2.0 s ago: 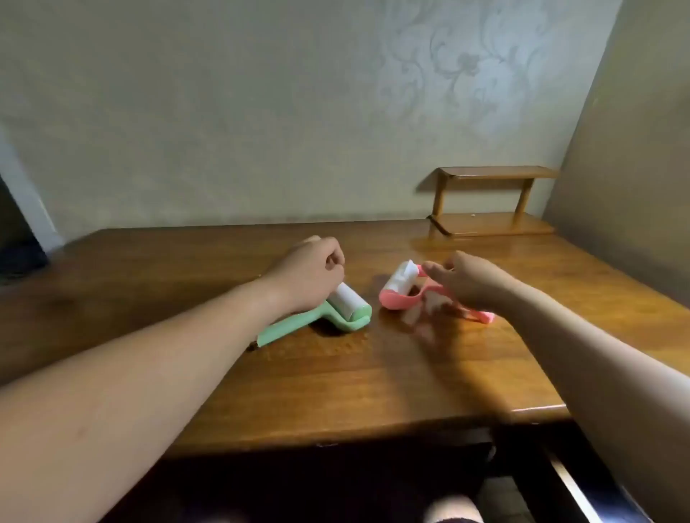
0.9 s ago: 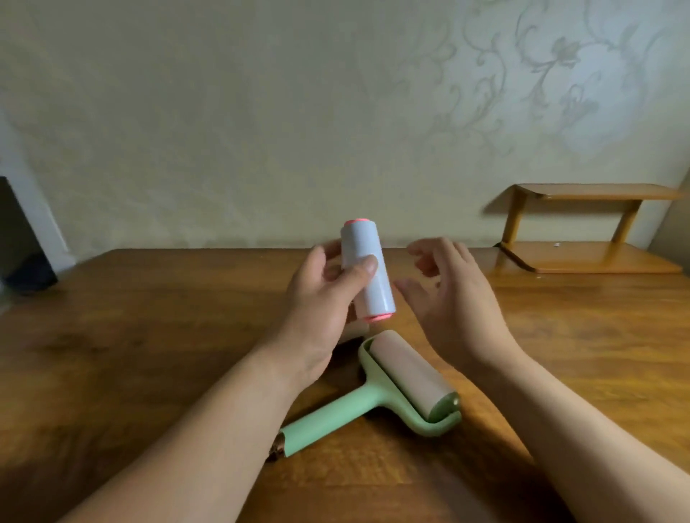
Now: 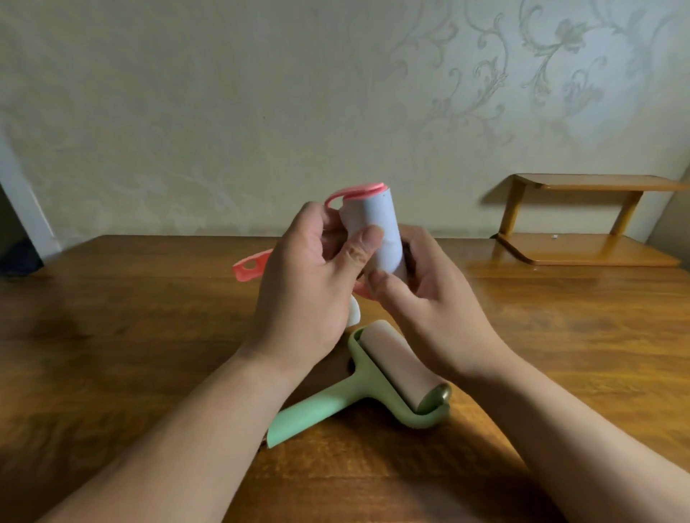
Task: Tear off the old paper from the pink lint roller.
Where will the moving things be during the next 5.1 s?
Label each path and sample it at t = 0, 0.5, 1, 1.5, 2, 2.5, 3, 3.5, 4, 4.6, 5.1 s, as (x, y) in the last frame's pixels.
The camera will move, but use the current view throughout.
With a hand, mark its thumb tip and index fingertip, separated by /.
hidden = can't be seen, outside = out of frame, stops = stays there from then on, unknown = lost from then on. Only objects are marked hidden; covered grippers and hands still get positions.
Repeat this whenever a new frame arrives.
pink lint roller: (367, 229) (369, 229) (402, 257) (389, 269) (406, 268) (411, 264) (419, 258) (434, 245) (454, 228) (419, 252) (396, 253)
white lint roller sheet: hidden hidden hidden hidden (367, 258) (356, 247) (368, 289) (375, 284) (386, 313) (389, 338) (388, 326)
left hand: (371, 227)/(360, 225) (338, 223)/(361, 216) (391, 260)/(407, 266) (372, 218)/(333, 230) (372, 275)/(356, 252) (342, 244)/(328, 244) (381, 276)/(379, 259) (361, 280)/(348, 275) (405, 293)/(388, 316) (408, 267)/(414, 273) (395, 249)/(394, 265)
right hand: (370, 276)/(370, 251) (368, 269)/(372, 232) (431, 207)/(365, 266) (403, 233)/(371, 257) (404, 243)/(390, 234) (422, 230)/(390, 239) (430, 224)/(411, 223) (450, 215)/(437, 222) (479, 203)/(432, 208) (432, 215)/(403, 224) (416, 221)/(369, 241)

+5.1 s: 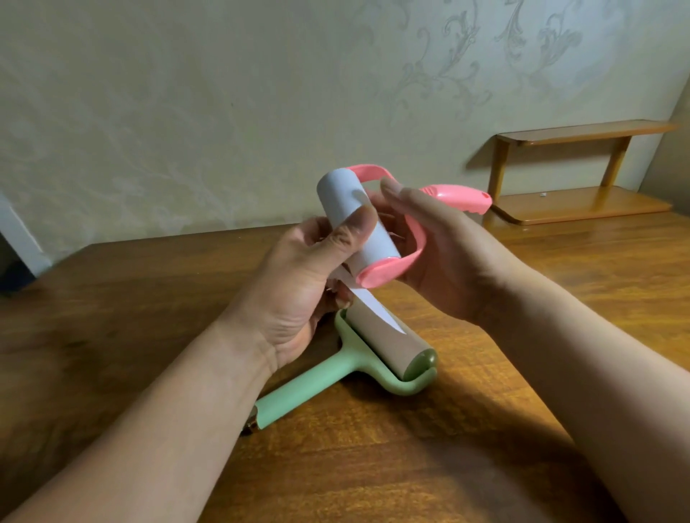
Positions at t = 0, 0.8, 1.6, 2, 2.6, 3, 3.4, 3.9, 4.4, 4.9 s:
pink lint roller: (369, 224) (285, 179) (287, 178) (284, 180) (283, 176) (276, 181) (294, 194) (320, 211) (309, 225) (362, 230)
white lint roller sheet: (367, 299) (323, 262) (321, 263) (326, 266) (320, 261) (316, 262) (328, 269) (353, 276) (333, 289) (338, 299)
white lint roller sheet: hidden hidden hidden hidden hidden hidden (355, 211) (366, 213) (360, 221) (381, 211)
left hand: (364, 219)/(368, 237) (324, 179)/(289, 163) (335, 186)/(282, 155) (324, 187)/(272, 149) (321, 183)/(267, 147) (315, 176)/(267, 163) (309, 184)/(307, 184) (311, 217)/(343, 211) (316, 203)/(318, 214) (348, 204)/(372, 240)
right hand: (385, 189)/(342, 216) (363, 232)/(352, 219) (360, 233)/(352, 219) (346, 237)/(344, 219) (353, 234)/(346, 219) (340, 234)/(344, 224) (378, 205)/(370, 217) (390, 216)/(385, 228) (387, 203)/(389, 210) (406, 188)/(398, 202)

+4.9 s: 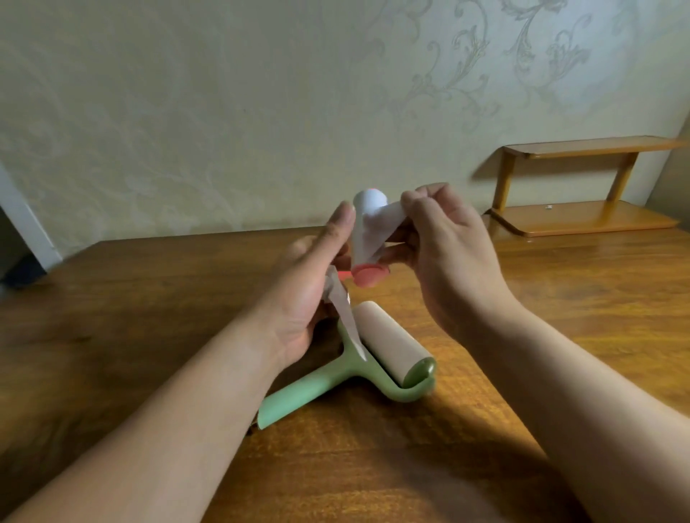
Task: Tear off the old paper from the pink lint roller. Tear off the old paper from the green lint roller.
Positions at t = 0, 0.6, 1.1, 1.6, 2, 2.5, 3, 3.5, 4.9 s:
pink lint roller: (368, 239) (327, 235) (383, 225) (459, 212) (416, 257) (414, 266) (388, 262) (378, 272) (378, 272)
white lint roller sheet: (342, 305) (316, 312) (346, 286) (419, 250) (364, 282) (362, 292) (372, 252) (386, 197) (276, 337)
white lint roller sheet: (386, 221) (375, 231) (413, 210) (497, 176) (443, 235) (490, 230) (436, 255) (409, 229) hidden
left hand: (355, 213)/(377, 249) (331, 239)/(341, 247) (372, 213)/(383, 229) (451, 182)/(458, 207) (434, 214)/(406, 252) (395, 242)/(380, 262) (389, 242)/(361, 245) (408, 199)/(400, 207) (277, 314)/(299, 296)
right hand: (412, 199)/(403, 213) (389, 213)/(394, 208) (424, 205)/(425, 222) (516, 170)/(515, 185) (454, 239)/(454, 240) (527, 227)/(528, 226) (460, 226)/(459, 229) (431, 177)/(379, 205) (352, 326)/(365, 310)

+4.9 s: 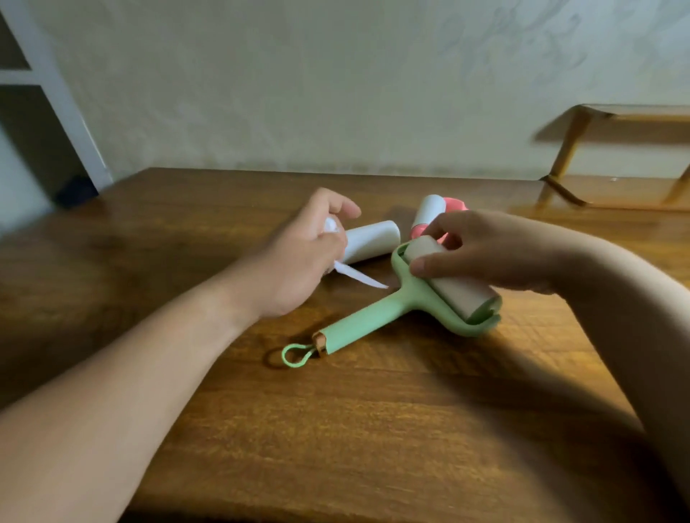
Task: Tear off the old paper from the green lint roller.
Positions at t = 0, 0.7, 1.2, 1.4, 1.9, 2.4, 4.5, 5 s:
green lint roller: (423, 293) (511, 257) (501, 268) (498, 272) (496, 278) (496, 278) (485, 131) (466, 142)
white lint roller sheet: (340, 262) (415, 278) (427, 297) (446, 296) (427, 280) (408, 276) stops
left hand: (341, 241)/(363, 227) (387, 284)/(419, 246) (396, 286)/(419, 285) (419, 285)/(442, 253) (400, 277)/(430, 262) (403, 258)/(430, 221) (464, 125)/(413, 152) (460, 124)/(450, 120)
right hand: (410, 263)/(420, 252) (505, 204)/(490, 221) (492, 214)/(464, 222) (490, 218)/(456, 225) (485, 224)/(454, 230) (487, 225)/(448, 229) (479, 137)/(437, 152) (479, 128)/(430, 166)

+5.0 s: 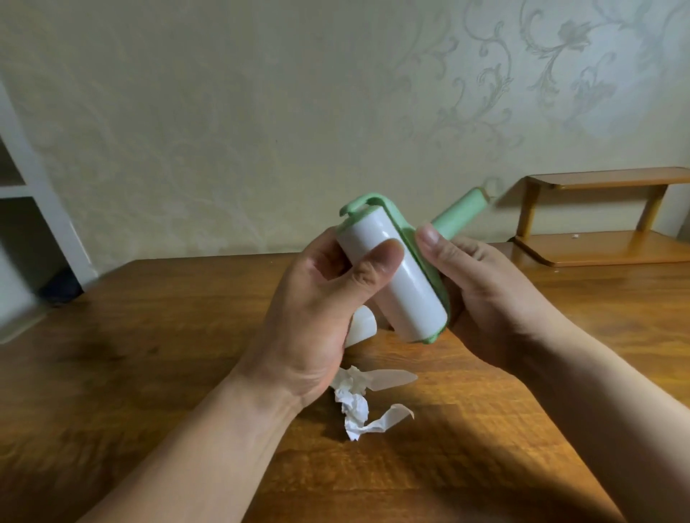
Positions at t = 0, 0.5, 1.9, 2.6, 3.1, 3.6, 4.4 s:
green lint roller: (404, 264) (359, 225) (367, 239) (364, 248) (360, 245) (351, 246) (361, 240)
left hand: (397, 248)/(395, 232) (378, 220)/(364, 188) (388, 270)/(367, 200) (391, 268)/(366, 214) (391, 272)/(360, 201) (384, 266)/(348, 200) (390, 264)/(355, 198)
right hand: (422, 237)/(388, 262) (406, 233)/(389, 233) (406, 241)/(394, 263) (406, 252)/(391, 273) (398, 262)/(388, 261) (386, 265)/(386, 266) (402, 263)/(402, 272)

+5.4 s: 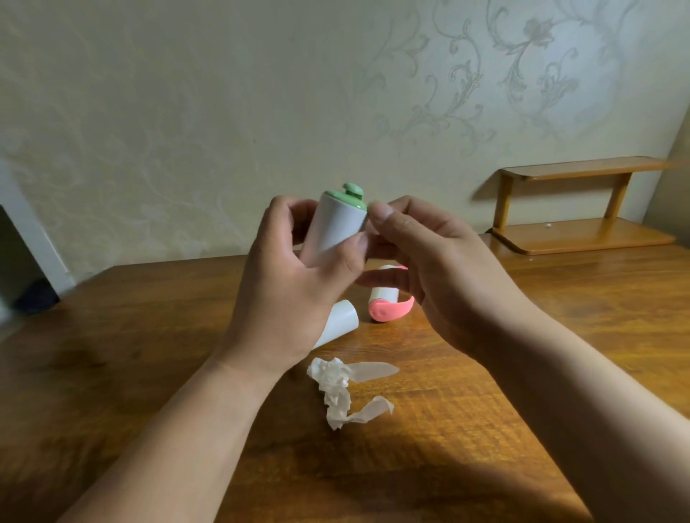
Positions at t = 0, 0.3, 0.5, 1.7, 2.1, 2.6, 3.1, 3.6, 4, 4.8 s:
green lint roller: (335, 226) (331, 234) (323, 208) (272, 239) (250, 233) (234, 238) (216, 246) (230, 245) (213, 255) (366, 231)
large white lint roller sheet: hidden (362, 204) (346, 161) (323, 197) (317, 200) (334, 211) (354, 214) (364, 278) (383, 346) (389, 433)
left hand: (364, 230)/(329, 209) (336, 181)/(329, 199) (281, 131)/(331, 170) (240, 148)/(298, 210) (193, 175)/(245, 207) (189, 199)/(231, 220) (170, 234)/(208, 237) (181, 208)/(216, 226) (152, 238)/(183, 248) (350, 199)/(352, 216)
right hand: (380, 213)/(369, 238) (382, 193)/(366, 217) (376, 144)/(358, 179) (383, 167)/(375, 180) (399, 181)/(388, 191) (424, 182)/(410, 189) (437, 197)/(461, 192) (464, 277)/(478, 269) (470, 316)/(479, 304) (476, 317)/(485, 336)

